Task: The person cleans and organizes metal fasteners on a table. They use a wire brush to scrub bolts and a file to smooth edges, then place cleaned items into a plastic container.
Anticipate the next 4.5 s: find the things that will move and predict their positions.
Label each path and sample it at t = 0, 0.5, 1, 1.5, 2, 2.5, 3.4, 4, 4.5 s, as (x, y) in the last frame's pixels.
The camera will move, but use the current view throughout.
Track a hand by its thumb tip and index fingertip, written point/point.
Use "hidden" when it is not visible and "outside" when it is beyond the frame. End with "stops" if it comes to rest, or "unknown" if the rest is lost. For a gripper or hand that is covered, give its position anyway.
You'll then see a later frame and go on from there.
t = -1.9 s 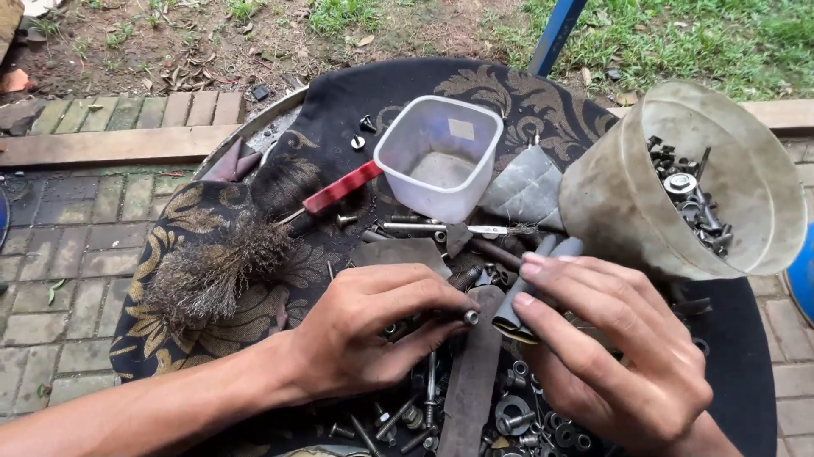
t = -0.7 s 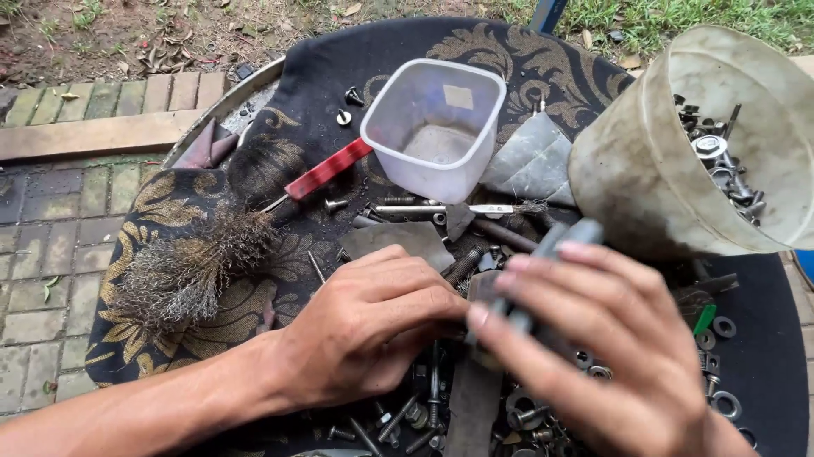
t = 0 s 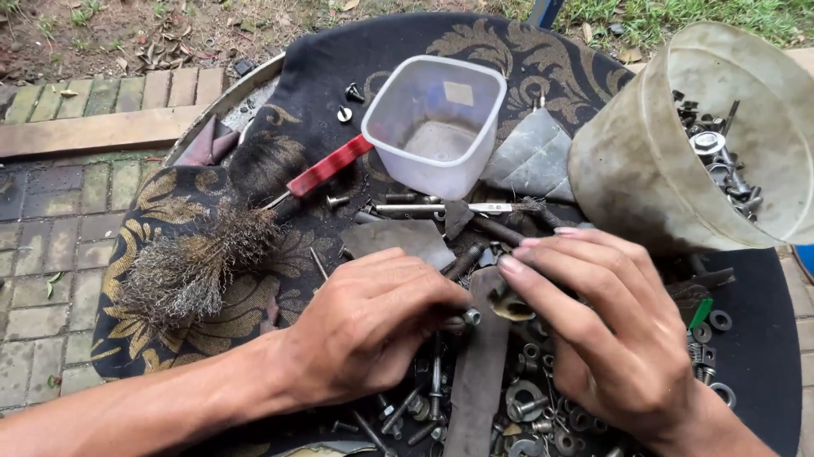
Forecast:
rolled gray sandpaper: (519, 294) (554, 288) (542, 291) (526, 302) (529, 276) (524, 285) (565, 265) (557, 259) (544, 273)
socket-head bolt: (469, 317) (474, 324) (481, 328) (475, 322) (472, 312) (471, 313) (488, 302) (485, 316) hidden
left hand: (448, 309)/(466, 311) (461, 320)/(469, 318) (461, 327)/(479, 316) (457, 315)/(475, 309) (461, 312)/(472, 303) (458, 314)/(472, 303) (476, 306)/(479, 292) (461, 312)/(475, 304) (461, 316)/(472, 312)
right hand: (559, 306)/(517, 269) (555, 308)/(560, 261) (552, 307)/(546, 290) (523, 334)/(517, 301) (519, 321)/(502, 306) (506, 361)/(469, 334) (562, 311)/(539, 295) (513, 317)/(491, 321) (513, 328)/(485, 333)

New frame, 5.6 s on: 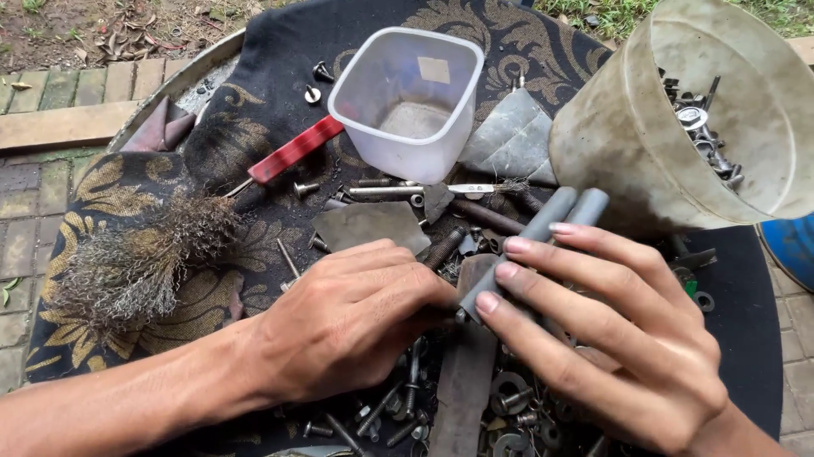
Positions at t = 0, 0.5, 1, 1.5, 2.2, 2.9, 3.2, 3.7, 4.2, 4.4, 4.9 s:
rolled gray sandpaper: (537, 251) (542, 259) (553, 263) (537, 259) (537, 260) (536, 264) (536, 277) (558, 269) (543, 278) (554, 254) (550, 262)
left hand: (444, 310)/(452, 308) (449, 307)/(456, 307) (445, 284)/(452, 292) (430, 285)/(434, 304) (433, 292)/(429, 312) (441, 294)/(433, 308) (443, 294)/(432, 312) (446, 298)/(438, 314) (448, 301)/(439, 315) (445, 301)/(441, 316) (442, 299)/(467, 305)
right hand: (495, 346)/(461, 324) (549, 341)/(485, 302) (516, 347)/(482, 337) (495, 345)/(457, 336) (485, 356)/(455, 338) (493, 376)/(453, 341) (499, 354)/(466, 342) (484, 378)/(460, 362) (500, 361)/(469, 356) (505, 360)/(474, 346) (501, 342)/(476, 342)

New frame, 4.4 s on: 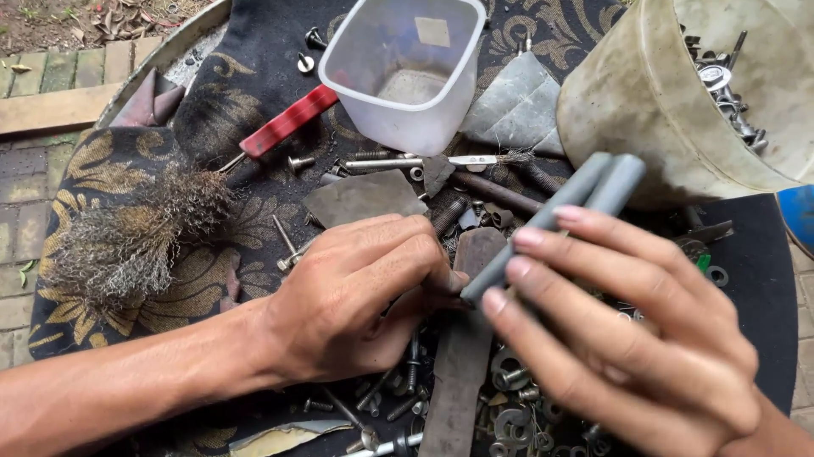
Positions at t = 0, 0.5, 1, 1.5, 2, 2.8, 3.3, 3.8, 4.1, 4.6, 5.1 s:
rolled gray sandpaper: (557, 226) (553, 235) (545, 243) (556, 240) (548, 247) (562, 239) (642, 270) (650, 303) (679, 280) (644, 284) (719, 287)
socket-head bolt: (460, 296) (455, 296) (459, 291) (466, 294) (473, 297) (458, 297) (489, 305) hidden hidden hidden hidden
wooden-handled wire brush: (462, 349) (462, 349) (462, 349) (462, 349) (462, 349) (462, 349) (462, 349) (442, 388) (469, 408) (469, 352) (469, 352)
left hand: (443, 277)/(438, 293) (439, 274)/(466, 281) (443, 274)/(467, 278) (451, 276)/(468, 283) (447, 277)/(475, 281) (438, 271)/(477, 282) (483, 323)/(507, 279) (513, 326)/(461, 312) (538, 328)/(523, 318) (555, 332)/(531, 341) (514, 348)/(524, 322)
right hand: (503, 337)/(471, 323) (500, 318)/(474, 319) (501, 326)/(468, 320) (505, 319)/(471, 315) (504, 335)/(473, 328) (514, 328)/(477, 319) (638, 267)/(658, 249) (657, 277)/(644, 258) (675, 266)/(670, 244) (683, 281)/(653, 253) (675, 270)/(716, 228)

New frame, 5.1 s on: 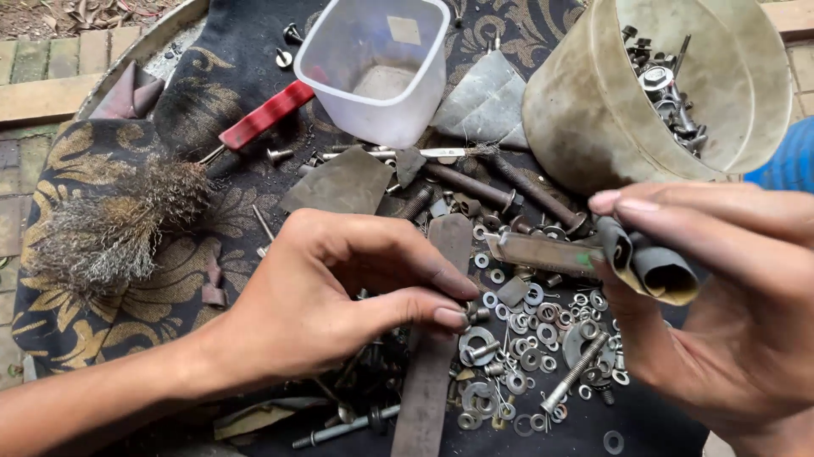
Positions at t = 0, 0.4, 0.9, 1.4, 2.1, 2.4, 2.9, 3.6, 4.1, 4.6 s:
rolled gray sandpaper: (646, 264) (568, 242) (512, 290) (497, 304) (516, 266) (513, 293) stops
short steel bolt: (474, 314) (452, 300) (444, 299) (436, 303) (417, 265) (427, 284) hidden hidden hidden hidden
left hand: (460, 319)/(470, 296) (429, 316)/(441, 293) (424, 300)/(444, 276) (421, 305)/(433, 286) (401, 279)/(410, 253) (423, 287)/(416, 263) (401, 261)/(399, 240) (359, 345)/(385, 315) (400, 333)/(365, 321) (408, 321)/(375, 319)
right hand: (602, 248)/(634, 210) (526, 297)/(562, 232) (472, 314)/(464, 321) (461, 338)/(440, 340) (521, 254)/(513, 215) (469, 315)/(493, 249) (489, 286)/(502, 242) (469, 269)/(466, 253) (466, 377)/(452, 365) (493, 350)/(481, 334)

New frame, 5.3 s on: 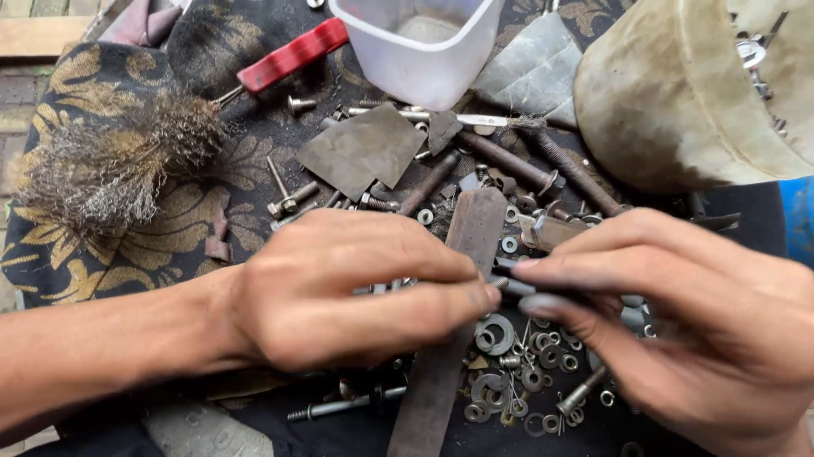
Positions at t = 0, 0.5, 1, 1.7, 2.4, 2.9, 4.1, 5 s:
short steel bolt: (496, 286) (497, 302) (492, 299) (491, 309) (486, 328) (480, 327) (487, 311) hidden
small hex nut: hidden hidden (519, 300) (503, 300) (501, 321) (490, 326) (495, 310) hidden
left hand: (468, 317)/(483, 291) (463, 327)/(463, 307) (468, 320)/(443, 317) (470, 327)/(431, 326) (457, 346)/(426, 339) (460, 344)/(430, 336) (436, 336)/(467, 314) (504, 364)/(524, 316)
right hand: (522, 301)/(520, 265) (525, 297)/(540, 280) (517, 310)/(533, 291) (503, 299)/(517, 280) (508, 325)/(499, 306) (509, 330)/(493, 306) (542, 276)/(551, 255) (586, 236)/(597, 204)

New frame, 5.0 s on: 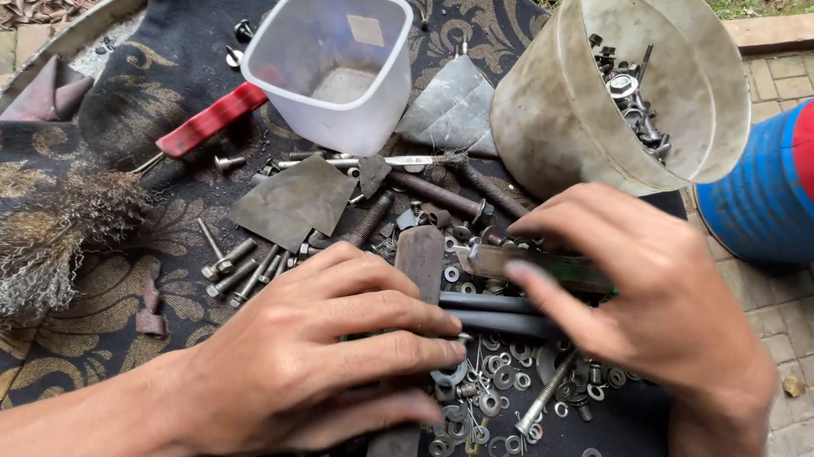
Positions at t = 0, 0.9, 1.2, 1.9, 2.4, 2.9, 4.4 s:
rolled gray sandpaper: (506, 315) (506, 315) (506, 315) (506, 315) (506, 315) (503, 303) (584, 244)
worn utility knife with green end: (534, 267) (549, 260) (539, 268) (539, 293) (538, 294) (551, 284) (570, 277)
left hand: (444, 407)/(458, 355) (448, 371)/(428, 348) (445, 370)/(427, 346) (444, 369)/(426, 345) (423, 373)/(428, 339) (441, 368)/(427, 347) (448, 370)/(430, 347)
right hand: (513, 263)/(518, 232) (604, 252)/(616, 203) (569, 308)/(579, 284) (612, 278)/(614, 261) (605, 285)/(607, 265) (569, 317)/(581, 261) (587, 367)/(578, 330)

